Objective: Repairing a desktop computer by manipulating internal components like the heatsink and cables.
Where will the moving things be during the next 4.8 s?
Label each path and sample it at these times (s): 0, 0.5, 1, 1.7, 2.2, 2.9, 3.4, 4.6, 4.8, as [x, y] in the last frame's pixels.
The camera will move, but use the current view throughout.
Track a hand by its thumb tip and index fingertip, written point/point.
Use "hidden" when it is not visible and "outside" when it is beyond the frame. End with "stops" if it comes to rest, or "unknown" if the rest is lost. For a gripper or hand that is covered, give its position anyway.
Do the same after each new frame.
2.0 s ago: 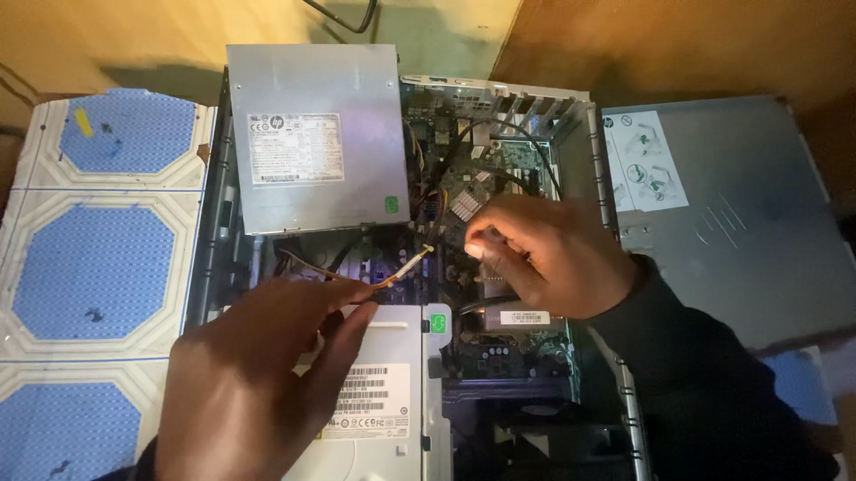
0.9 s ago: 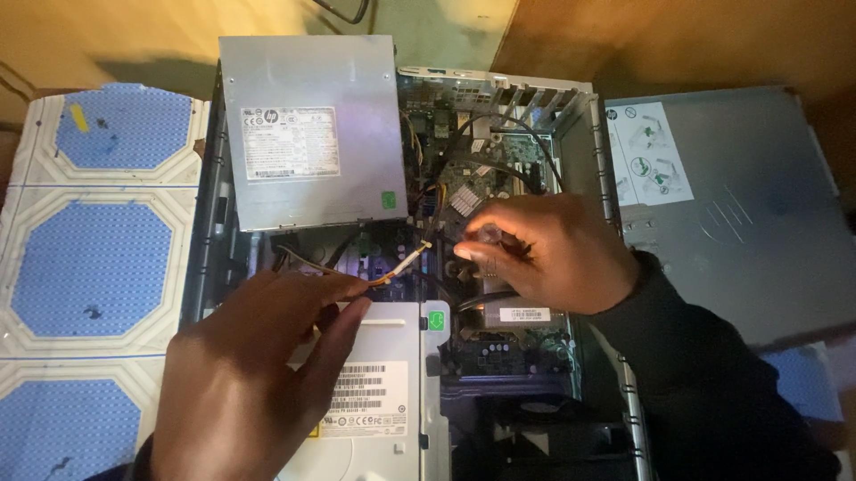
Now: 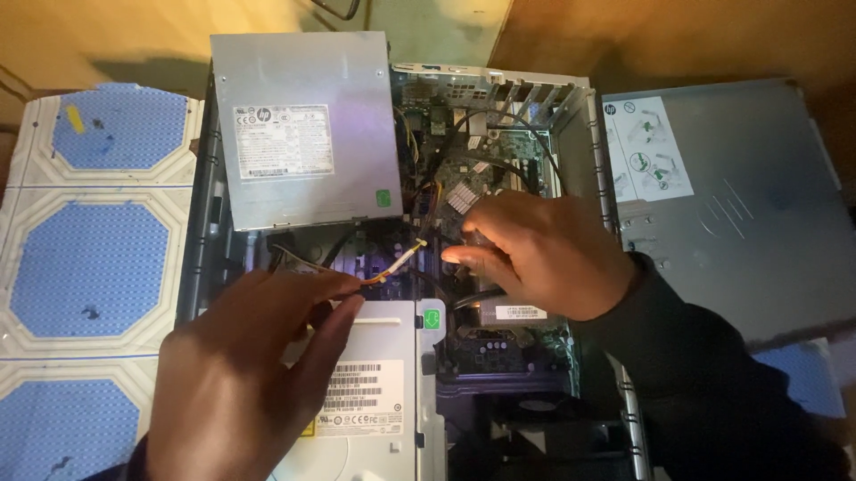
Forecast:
clear-handled screwdriver: [476, 240] [477, 249] [478, 244] [473, 250] [472, 249] [478, 258] [497, 254] [487, 254] [488, 252]
left hand: [348, 313]/[339, 286] [351, 313]/[342, 286] [352, 314]/[348, 287] [360, 319]/[357, 293] [352, 312]/[352, 292] [354, 326]/[347, 284] [348, 325]/[345, 286] [344, 335]/[344, 293] [341, 334]/[340, 296]
right hand: [457, 261]/[491, 246] [482, 250]/[482, 253] [463, 259]/[457, 236] [486, 245]/[455, 235] [464, 269]/[449, 231] [484, 253]/[468, 239] [474, 266]/[453, 229] [490, 250]/[461, 242] [482, 260]/[455, 241]

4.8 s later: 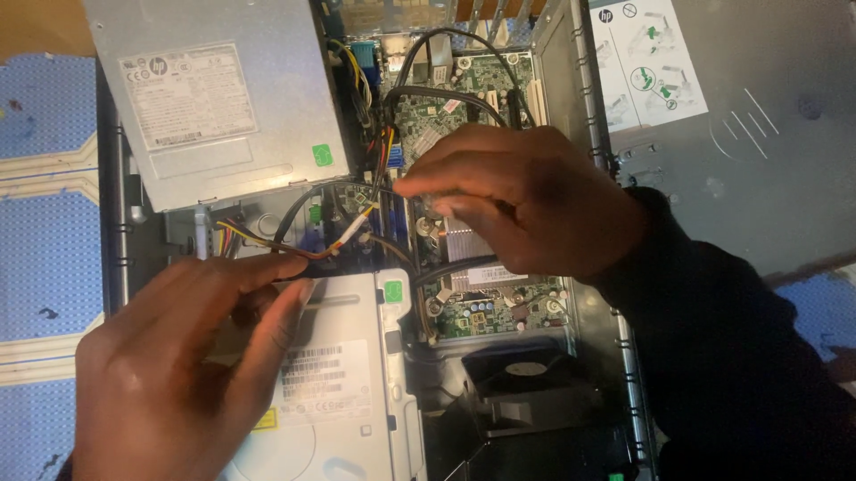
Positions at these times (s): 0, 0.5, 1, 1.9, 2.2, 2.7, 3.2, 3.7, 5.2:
clear-handled screwdriver: [445, 203] [446, 195] [441, 209] [435, 194] [436, 192] [428, 205] [429, 193] [428, 188] [418, 182]
multicolored wire bundle with white label: [332, 249] [331, 249] [331, 251] [328, 254] [328, 254] [323, 259] [309, 262] [316, 257] [321, 250]
left hand: [293, 311]/[287, 270] [294, 312]/[288, 269] [296, 308]/[288, 266] [300, 292]/[288, 269] [296, 288]/[284, 268] [285, 288]/[270, 265] [309, 300]/[297, 261] [310, 298]/[304, 275] [312, 295]/[306, 267]
right hand: [440, 212]/[405, 195] [426, 225]/[426, 185] [436, 217]/[413, 197] [423, 231]/[438, 186] [427, 205]/[428, 185] [421, 234]/[406, 193] [422, 202]/[415, 184] [419, 211]/[403, 176] [419, 208]/[416, 167]

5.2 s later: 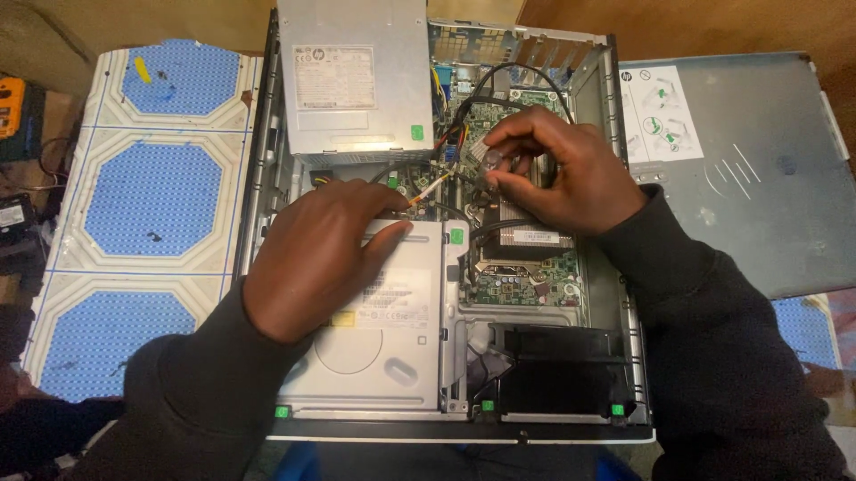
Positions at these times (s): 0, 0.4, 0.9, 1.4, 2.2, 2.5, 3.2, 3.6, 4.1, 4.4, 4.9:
clear-handled screwdriver: [494, 160] [502, 172] [489, 172] [494, 157] [498, 169] [506, 162] [506, 166] [498, 176] [499, 172] [503, 167] [504, 177]
left hand: [403, 233]/[399, 214] [406, 235]/[399, 214] [468, 194]/[473, 158] [493, 162]/[498, 145] [479, 183]/[508, 107] [493, 186]/[506, 114] [491, 193]/[507, 123] [495, 200]/[507, 127] [497, 198]/[506, 130] [498, 194]/[503, 137] [491, 197]/[506, 131]
right hand: [491, 180]/[494, 148] [498, 184]/[493, 166] [503, 177]/[498, 157] [492, 192]/[505, 151] [500, 173]/[502, 156] [494, 184]/[506, 154] [494, 191]/[500, 154] [508, 180]/[496, 168] [504, 180]/[498, 160] [494, 190]/[496, 152] [496, 200]/[496, 170]

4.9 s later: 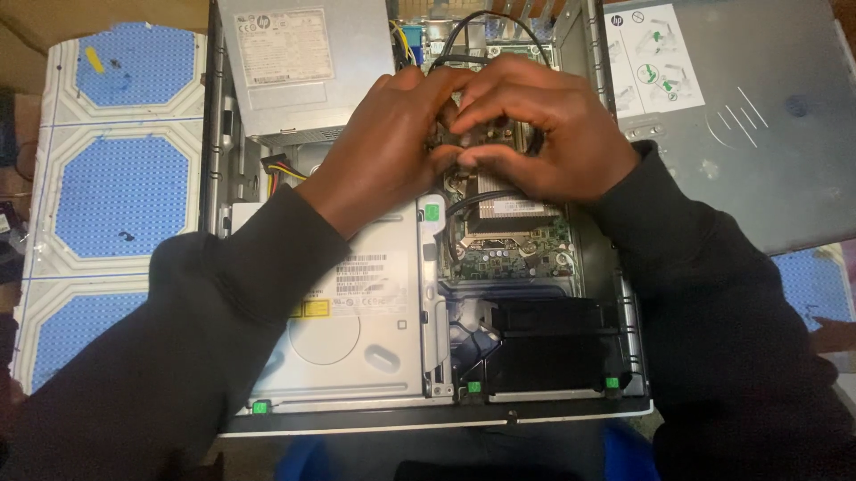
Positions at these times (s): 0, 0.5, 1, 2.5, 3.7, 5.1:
left hand: [465, 161]/[473, 85] [468, 162]/[475, 92] [466, 164]/[478, 96] [474, 177]/[475, 101] [477, 171]/[480, 104] [471, 167]/[475, 94]
right hand: [465, 163]/[462, 129] [481, 141]/[467, 137] [480, 136]/[475, 134] [478, 143]/[478, 128] [476, 141]/[478, 127] [486, 140]/[471, 142]

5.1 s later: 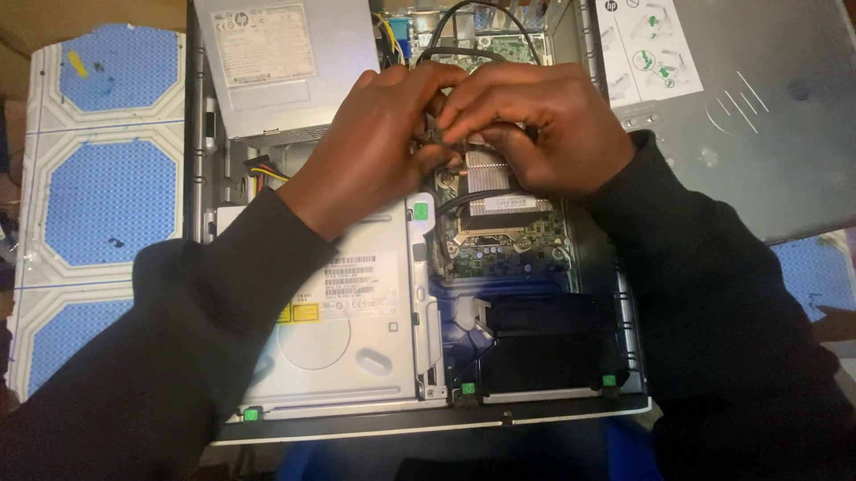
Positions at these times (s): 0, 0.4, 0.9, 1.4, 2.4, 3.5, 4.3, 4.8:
clear-handled screwdriver: [471, 135] [468, 119] [469, 119] [474, 115] [589, 25] [575, 112] [570, 113] [557, 124]
left hand: [461, 161]/[462, 85] [465, 164]/[464, 91] [464, 171]/[466, 90] [456, 162]/[461, 98] [451, 171]/[469, 100] [453, 171]/[448, 122] [439, 174]/[438, 118] [446, 176]/[442, 114]
right hand: [473, 133]/[459, 136] [455, 136]/[462, 111] [455, 143]/[453, 112] [462, 144]/[454, 109] [575, 41]/[586, 14] [558, 132]/[566, 107] [564, 123]/[561, 98] [558, 133]/[553, 116]

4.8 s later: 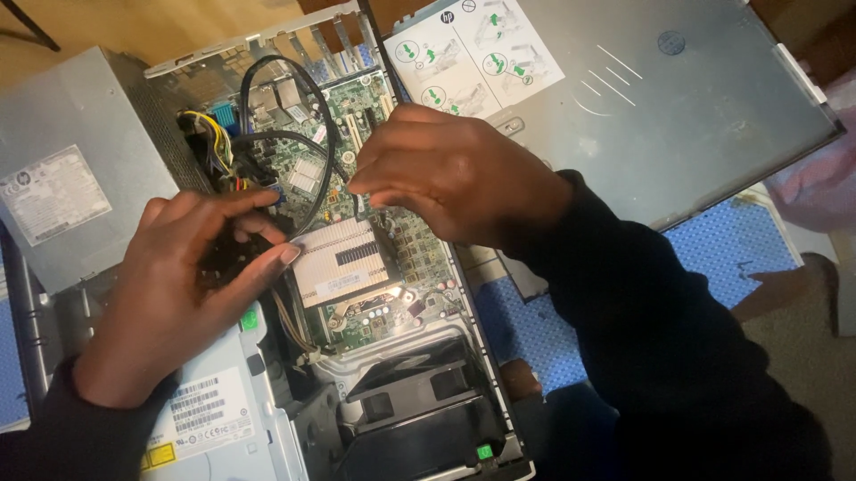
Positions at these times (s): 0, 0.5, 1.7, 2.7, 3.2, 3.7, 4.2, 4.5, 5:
clear-handled screwdriver: [365, 199] [371, 191] [367, 198] [366, 207] [366, 210] [365, 208] [368, 200] [373, 193] [377, 187]
right hand: [368, 209]/[358, 192] [369, 191]/[356, 183] [359, 240]/[361, 185] [369, 236]/[373, 202] [368, 224]/[369, 203] [373, 191]/[359, 204] [361, 231]/[356, 194] [366, 223]/[362, 192] [360, 220]/[382, 177]

